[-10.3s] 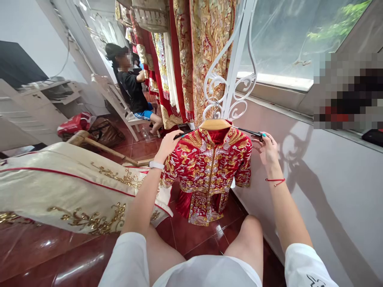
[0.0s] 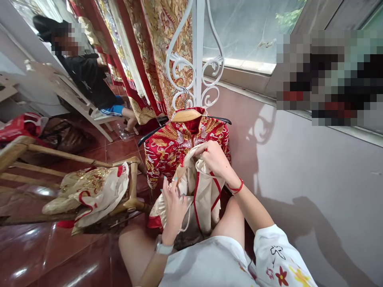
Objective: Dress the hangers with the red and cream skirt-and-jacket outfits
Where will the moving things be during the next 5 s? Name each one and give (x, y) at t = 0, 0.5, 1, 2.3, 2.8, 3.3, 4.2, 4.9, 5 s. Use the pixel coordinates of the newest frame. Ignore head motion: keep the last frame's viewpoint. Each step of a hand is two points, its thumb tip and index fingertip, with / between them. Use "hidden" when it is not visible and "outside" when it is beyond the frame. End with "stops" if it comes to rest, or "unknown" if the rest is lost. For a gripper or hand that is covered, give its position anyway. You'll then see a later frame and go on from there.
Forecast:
cream skirt with red trim: (194, 195) (195, 202) (193, 202) (184, 187) (183, 185) (185, 180) (181, 179) (185, 182) (186, 181)
left hand: (180, 196)/(174, 181) (166, 204)/(172, 195) (164, 201)/(167, 193) (139, 158)/(145, 158) (129, 146)/(141, 145) (132, 146)/(142, 143) (130, 136)/(135, 137) (160, 124)/(154, 125) (158, 124)/(153, 125)
right hand: (204, 156)/(193, 162) (215, 161)/(201, 165) (215, 160)/(204, 164) (216, 133)/(215, 119) (219, 130)/(218, 117) (222, 127)/(221, 117) (218, 128)/(218, 117) (219, 141)/(216, 127) (224, 147)/(219, 139)

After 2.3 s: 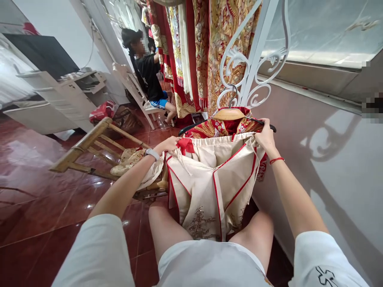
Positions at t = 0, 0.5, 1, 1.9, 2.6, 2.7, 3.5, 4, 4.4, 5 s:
cream skirt with red trim: (212, 183) (211, 181) (214, 177) (211, 175) (214, 179) (216, 178) (225, 174) (227, 175) (227, 175) (227, 169)
left hand: (177, 147)/(182, 148) (172, 135)/(180, 136) (174, 136)/(181, 135) (174, 127)/(178, 128) (202, 119)/(195, 120) (200, 119)/(194, 120) (199, 122)/(195, 122) (264, 129)/(268, 120) (261, 127)/(268, 125) (260, 126)/(269, 117)
right hand: (256, 136)/(258, 121) (262, 134)/(264, 119) (266, 131)/(267, 119) (261, 131)/(263, 119) (260, 145)/(260, 129) (264, 153)/(260, 144) (286, 117)/(273, 128) (278, 124)/(276, 131) (284, 125)/(283, 119) (287, 102)/(289, 85)

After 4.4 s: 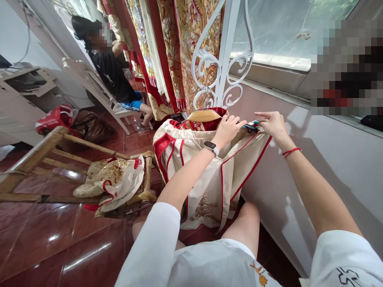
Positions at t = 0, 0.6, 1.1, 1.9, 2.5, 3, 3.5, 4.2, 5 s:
cream skirt with red trim: (212, 175) (211, 171) (204, 172) (204, 169) (204, 171) (203, 167) (203, 163) stops
black hanger: (211, 120) (206, 120) (202, 120) (203, 119) (203, 119) (206, 119) hidden hidden hidden
left hand: (238, 126)/(244, 123) (237, 125)/(244, 115) (214, 128)/(219, 117) (178, 110)/(185, 112) (201, 131)/(204, 125) (221, 119)/(223, 121) (219, 120)/(223, 121) (214, 168)/(208, 160) (218, 189)/(219, 191)
right hand: (257, 123)/(256, 117) (257, 102)/(257, 86) (234, 140)/(236, 120) (242, 113)/(240, 118) (234, 130)/(238, 133) unknown

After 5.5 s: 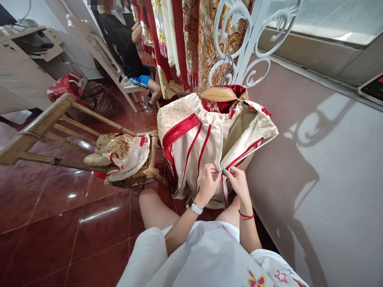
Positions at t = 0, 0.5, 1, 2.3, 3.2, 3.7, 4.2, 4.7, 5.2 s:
left hand: (220, 173)/(219, 169) (219, 171)/(225, 167) (221, 168)/(220, 164) (228, 134)/(234, 131) (241, 100)/(242, 107) (240, 99)/(243, 107) (242, 100)/(240, 107) (242, 96)/(240, 101) (222, 141)/(219, 137)
right hand: (223, 169)/(231, 178) (224, 170)/(225, 172) (219, 170)/(223, 172) (248, 148)/(258, 142) (266, 120)/(273, 125) (281, 102)/(290, 111) (266, 99)/(266, 108) (242, 99)/(246, 105) (240, 109)/(246, 123)

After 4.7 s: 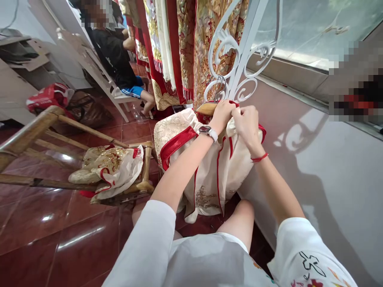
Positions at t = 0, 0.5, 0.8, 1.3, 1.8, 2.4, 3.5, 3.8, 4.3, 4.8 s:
left hand: (235, 110)/(233, 115) (218, 152)/(215, 147) (219, 153)/(220, 158) (220, 161)/(220, 164) (222, 163)/(222, 167) (223, 163)/(224, 160) (220, 159)/(220, 169) (221, 162)/(221, 171) (213, 161)/(215, 167) (201, 128)/(200, 128)
right hand: (236, 113)/(240, 119) (235, 123)/(240, 135) (241, 131)/(244, 140) (234, 160)/(246, 156) (222, 158)/(222, 156) (223, 159)/(223, 157) (233, 133)/(229, 135) (225, 138)/(219, 141) (228, 134)/(227, 133) (241, 114)/(248, 119)

